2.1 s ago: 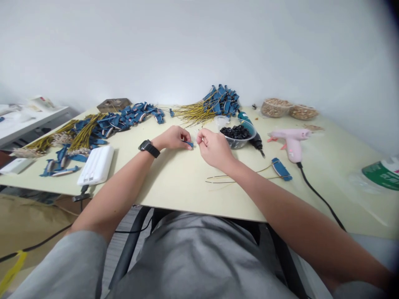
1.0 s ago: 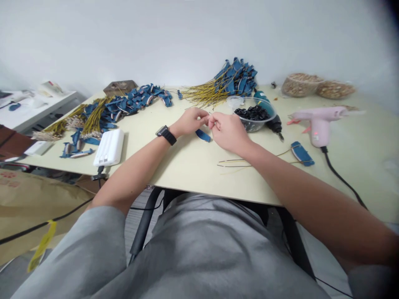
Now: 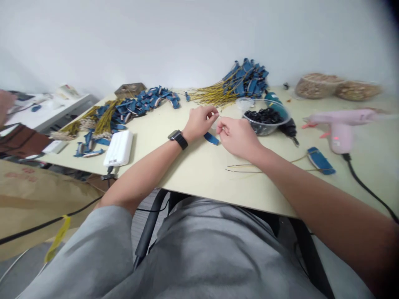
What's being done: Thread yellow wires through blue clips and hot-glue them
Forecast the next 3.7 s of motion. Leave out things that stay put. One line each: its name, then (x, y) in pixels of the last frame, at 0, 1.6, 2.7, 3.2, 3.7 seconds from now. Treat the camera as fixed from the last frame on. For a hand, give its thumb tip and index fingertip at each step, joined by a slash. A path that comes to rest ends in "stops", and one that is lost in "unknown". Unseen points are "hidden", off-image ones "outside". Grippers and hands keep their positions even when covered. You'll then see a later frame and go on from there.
right hand: (225, 133)/(218, 135) (220, 139)/(214, 141) (218, 141)/(212, 143) stops

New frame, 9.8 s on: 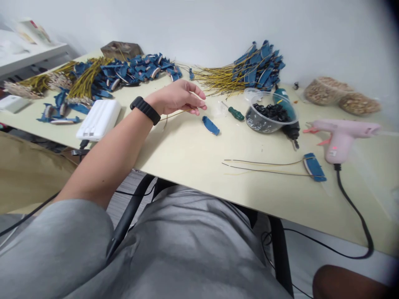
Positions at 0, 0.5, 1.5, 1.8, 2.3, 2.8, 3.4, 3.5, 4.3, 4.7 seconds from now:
blue clip: (211, 125) (211, 125) (211, 125) (211, 125) (211, 125) (211, 125) (211, 125) (211, 125) (213, 131) (215, 132)
long yellow wire: (180, 113) (178, 116) (186, 120) (185, 120) (185, 121) (184, 122) (185, 123) (185, 123) (185, 127) (183, 130)
left hand: (205, 107)/(202, 101) (205, 118)/(199, 109) (201, 116)/(202, 115) (202, 120)/(206, 120) (202, 117)/(204, 117) (203, 123)/(199, 123) (205, 122)/(198, 125) (206, 123)/(198, 126) (209, 128)/(199, 124) (219, 146)/(204, 127)

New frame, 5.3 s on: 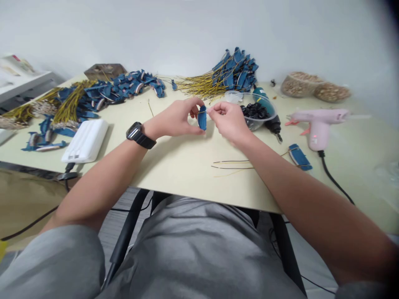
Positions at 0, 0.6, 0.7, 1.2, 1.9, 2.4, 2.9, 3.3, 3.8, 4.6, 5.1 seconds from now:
blue clip: (202, 118) (206, 116) (206, 116) (207, 114) (207, 114) (209, 110) (209, 112) (210, 111) (211, 107) (210, 105) (215, 103)
long yellow wire: (206, 110) (211, 107) (211, 107) (212, 104) (213, 104) (214, 100) (214, 102) (215, 102) (216, 99) (216, 107) (217, 102)
left hand: (201, 134)/(204, 111) (206, 134)/(208, 106) (207, 134)/(208, 106) (210, 134)/(208, 104) (207, 133)/(211, 101) (211, 133)/(213, 98) (210, 135)/(212, 100) (211, 134)/(214, 99) (213, 133)/(213, 96) (219, 126)/(209, 104) (217, 96)/(209, 114)
right hand: (208, 109)/(209, 115) (210, 104)/(213, 109) (210, 103)/(213, 108) (211, 103)/(214, 107) (211, 103)/(215, 107) (209, 99)/(219, 104) (209, 101)/(217, 106) (214, 101)/(221, 106) (214, 97)/(220, 100) (208, 106)/(211, 101) (212, 105)/(208, 101)

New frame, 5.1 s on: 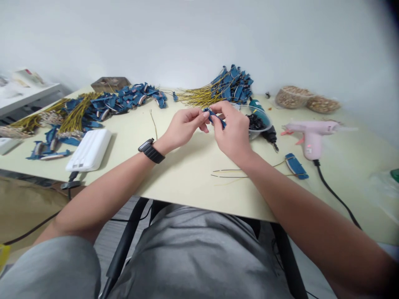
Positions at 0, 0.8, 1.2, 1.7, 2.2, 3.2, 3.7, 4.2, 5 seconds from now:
blue clip: (213, 117) (218, 112) (218, 111) (216, 114) (215, 119) (215, 116) (213, 119) (215, 121) (205, 107)
long yellow wire: (215, 115) (213, 114) (213, 113) (215, 119) (211, 119) (213, 115) (217, 114) (219, 116) (210, 145)
left hand: (215, 110)/(208, 125) (222, 110)/(214, 128) (224, 111)/(214, 129) (221, 115)/(212, 129) (214, 125)/(206, 114) (210, 120)/(214, 113) (213, 123)/(216, 112) (214, 127)/(221, 114) (203, 111)/(205, 100)
right hand: (211, 117)/(207, 113) (224, 111)/(210, 108) (228, 110)/(213, 110) (222, 115)/(212, 112) (216, 119)/(209, 115) (204, 114)/(219, 104) (206, 117)/(222, 107) (208, 121)/(220, 103) (196, 122)/(204, 122)

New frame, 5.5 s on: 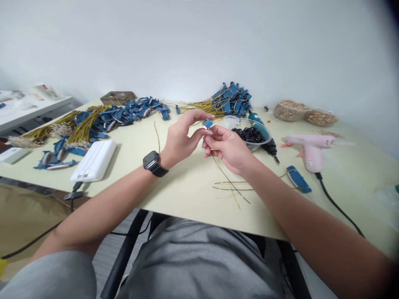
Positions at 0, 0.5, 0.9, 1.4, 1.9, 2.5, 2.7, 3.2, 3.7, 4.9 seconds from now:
left hand: (206, 127)/(208, 120) (199, 128)/(210, 120) (206, 129)/(206, 118) (208, 130)/(211, 116) (209, 132)/(211, 117) (209, 128)/(208, 119) (210, 125)/(204, 117) (212, 133)/(206, 120) (213, 136)/(205, 123) (202, 135)/(211, 124)
right hand: (198, 140)/(208, 139) (198, 140)/(207, 139) (198, 141)/(204, 121) (202, 140)/(205, 121) (200, 142)/(203, 122) (199, 141)/(207, 133) (200, 140)/(207, 138) (198, 142)/(208, 141) (196, 142)/(206, 142) (197, 141)/(205, 142)

